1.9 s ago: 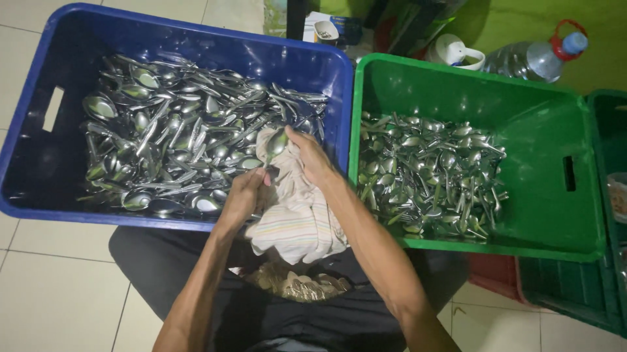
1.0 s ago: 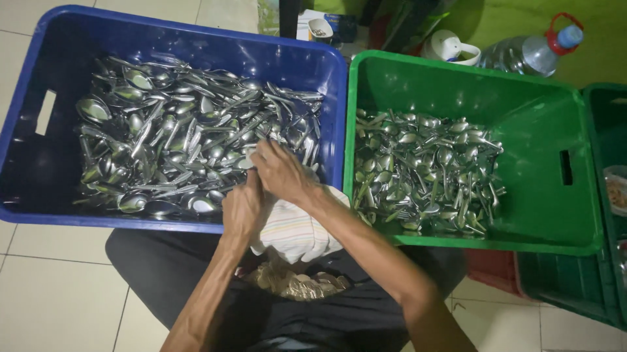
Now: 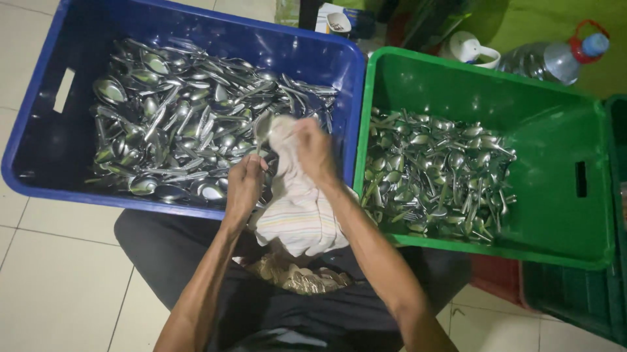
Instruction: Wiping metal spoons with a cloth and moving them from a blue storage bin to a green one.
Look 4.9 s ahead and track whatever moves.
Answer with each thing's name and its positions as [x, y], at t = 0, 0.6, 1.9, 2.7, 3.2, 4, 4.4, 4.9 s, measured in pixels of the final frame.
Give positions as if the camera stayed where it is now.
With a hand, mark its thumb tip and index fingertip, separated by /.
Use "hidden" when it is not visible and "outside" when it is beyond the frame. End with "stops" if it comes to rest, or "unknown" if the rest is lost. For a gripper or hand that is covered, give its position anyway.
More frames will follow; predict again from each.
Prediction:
white striped cloth: [297, 200] [305, 203] [298, 213] [294, 218] [294, 216] [296, 206] [301, 201] [303, 206]
metal spoon: [260, 142] [292, 152] [266, 133] [244, 140] [256, 118] [227, 104] [275, 144] [274, 150]
left hand: [255, 159]/[269, 170] [299, 163]/[312, 181] [251, 102]/[271, 127] [224, 95]/[246, 120] [220, 77]/[245, 81] [231, 116]/[243, 120] [266, 154]/[280, 160] [271, 158]/[279, 155]
right hand: [303, 131]/[297, 130] [287, 127]/[290, 121] [254, 156]/[251, 155] [259, 161]/[263, 167] [270, 143]/[262, 155] [294, 131]/[288, 131] [276, 124]/[280, 125] [265, 136]/[264, 129]

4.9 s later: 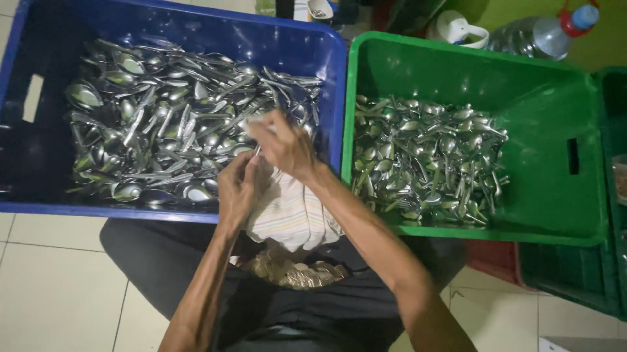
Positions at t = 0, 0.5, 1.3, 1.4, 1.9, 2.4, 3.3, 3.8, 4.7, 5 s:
white striped cloth: [291, 203] [297, 204] [286, 218] [286, 212] [285, 216] [287, 202] [300, 193] stops
metal spoon: [258, 149] [270, 159] [229, 149] [237, 135] [199, 98] hidden hidden hidden hidden hidden
left hand: [255, 157]/[264, 153] [253, 153]/[256, 146] [193, 113]/[224, 115] [213, 108]/[237, 117] [178, 75]/[196, 68] [273, 158]/[267, 170] [297, 189]/[287, 184] [235, 158]/[234, 161] [224, 164]/[221, 150] [234, 153]/[232, 151]
right hand: [248, 134]/[247, 128] [265, 132]/[273, 133] [248, 161]/[251, 166] [236, 151]/[238, 144] [253, 177]/[260, 171] [267, 138]/[270, 130] [298, 117]/[295, 122] [308, 120]/[304, 119] [294, 128]/[295, 113] [303, 118]/[297, 113]

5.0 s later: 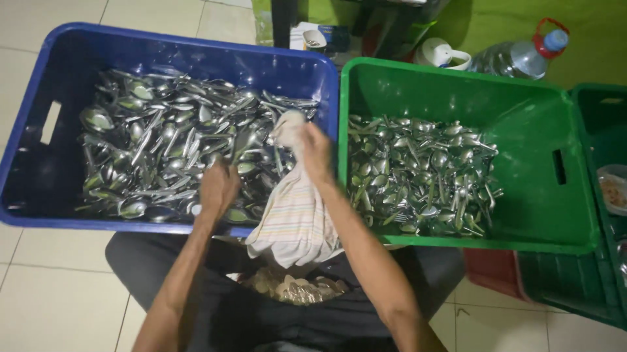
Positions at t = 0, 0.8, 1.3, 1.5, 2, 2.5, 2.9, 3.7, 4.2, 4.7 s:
white striped cloth: [293, 205] [308, 207] [310, 217] [311, 214] [310, 212] [305, 210] [306, 206] [300, 215] [302, 211] [309, 222]
metal spoon: [236, 156] [240, 157] [244, 161] [247, 160] [247, 159] [253, 154] [250, 155] [259, 153] [251, 149] [283, 126]
left hand: [233, 167]/[231, 165] [233, 157]/[241, 164] [241, 165]/[248, 174] [242, 165]/[248, 172] [245, 164]/[250, 174] [243, 164]/[251, 174] [241, 164]/[250, 173] [248, 166]/[257, 177] [242, 159]/[249, 169] [304, 164]/[298, 166]
right hand: [297, 131]/[292, 128] [253, 140]/[252, 127] [245, 157]/[245, 151] [252, 147]/[253, 141] [260, 146]/[260, 140] [283, 124]/[288, 116] [279, 125]/[284, 119] [273, 155]/[269, 150] [263, 139]/[261, 133] [285, 123]/[283, 126]

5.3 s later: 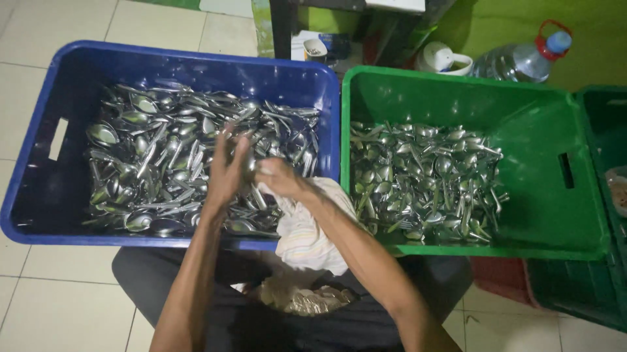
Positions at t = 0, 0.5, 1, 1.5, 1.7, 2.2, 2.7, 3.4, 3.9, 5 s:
metal spoon: [250, 167] [244, 143] [241, 156] [247, 151] [251, 156] [249, 158] [231, 169] [245, 151] [244, 177] [248, 156]
left hand: [247, 139]/[233, 121] [220, 126]/[255, 124] [226, 132]/[244, 131] [237, 129]/[250, 124] [239, 136]/[251, 131] [239, 136]/[252, 134] [196, 132]/[224, 128] [238, 129]/[265, 141] [228, 129]/[246, 128] [227, 136]/[265, 140]
right hand: [252, 178]/[251, 181] [248, 166]/[243, 156] [247, 177]/[241, 173] [257, 160]/[252, 155] [245, 171]/[240, 164] [249, 180]/[247, 179] [247, 186]/[245, 188] [249, 160]/[246, 157] [269, 164]/[264, 156] [252, 175]/[249, 167]

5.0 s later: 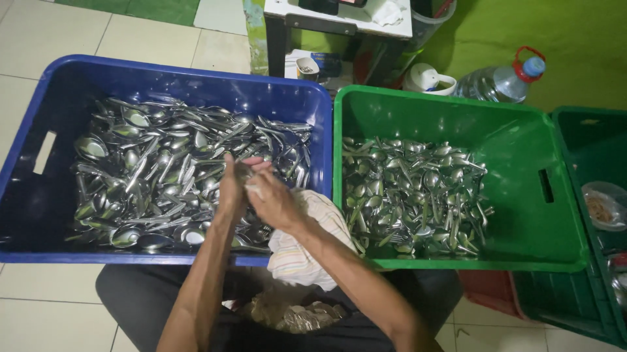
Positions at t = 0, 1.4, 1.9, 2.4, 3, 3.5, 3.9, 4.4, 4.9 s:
metal spoon: [245, 174] [231, 180] [236, 178] [260, 165] [242, 171] [231, 190] [232, 190] [330, 208] [420, 224]
left hand: [225, 154]/[262, 159] [206, 155]/[215, 167] [224, 160]/[240, 160] [256, 159]/[256, 143] [223, 157]/[254, 154] [201, 157]/[217, 153] [196, 153]/[214, 152] [355, 171]/[340, 141] [196, 156]/[189, 147]
right hand: [249, 192]/[246, 184] [244, 198]/[243, 185] [251, 183]/[256, 170] [257, 168]/[253, 164] [243, 181]/[239, 179] [251, 208]/[252, 212] [246, 200]/[250, 211] [253, 214]/[262, 215] [259, 218]/[260, 207]

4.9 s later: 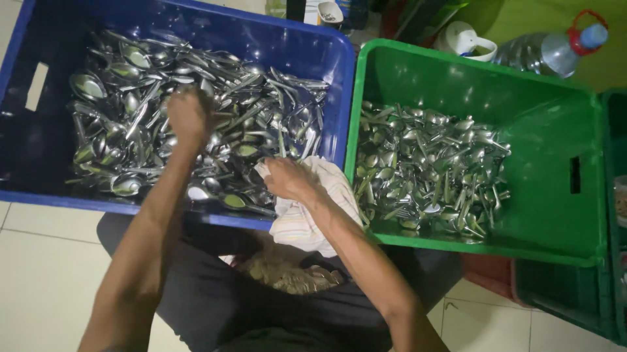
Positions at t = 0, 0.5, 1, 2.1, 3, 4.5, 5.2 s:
metal spoon: hidden hidden [220, 111] [212, 147] [230, 135] [243, 122] [256, 133]
left hand: [205, 108]/[198, 98] [198, 101]/[199, 93] [225, 115]/[224, 123] [193, 128]/[195, 140] [231, 130]/[229, 135] [247, 114]/[270, 116] [255, 140]/[262, 143]
right hand: [268, 181]/[270, 169] [274, 152]/[274, 144] [291, 134]/[296, 126] [283, 133]/[280, 133] [245, 158]/[260, 170] [245, 139]/[242, 144] [282, 125]/[285, 110]

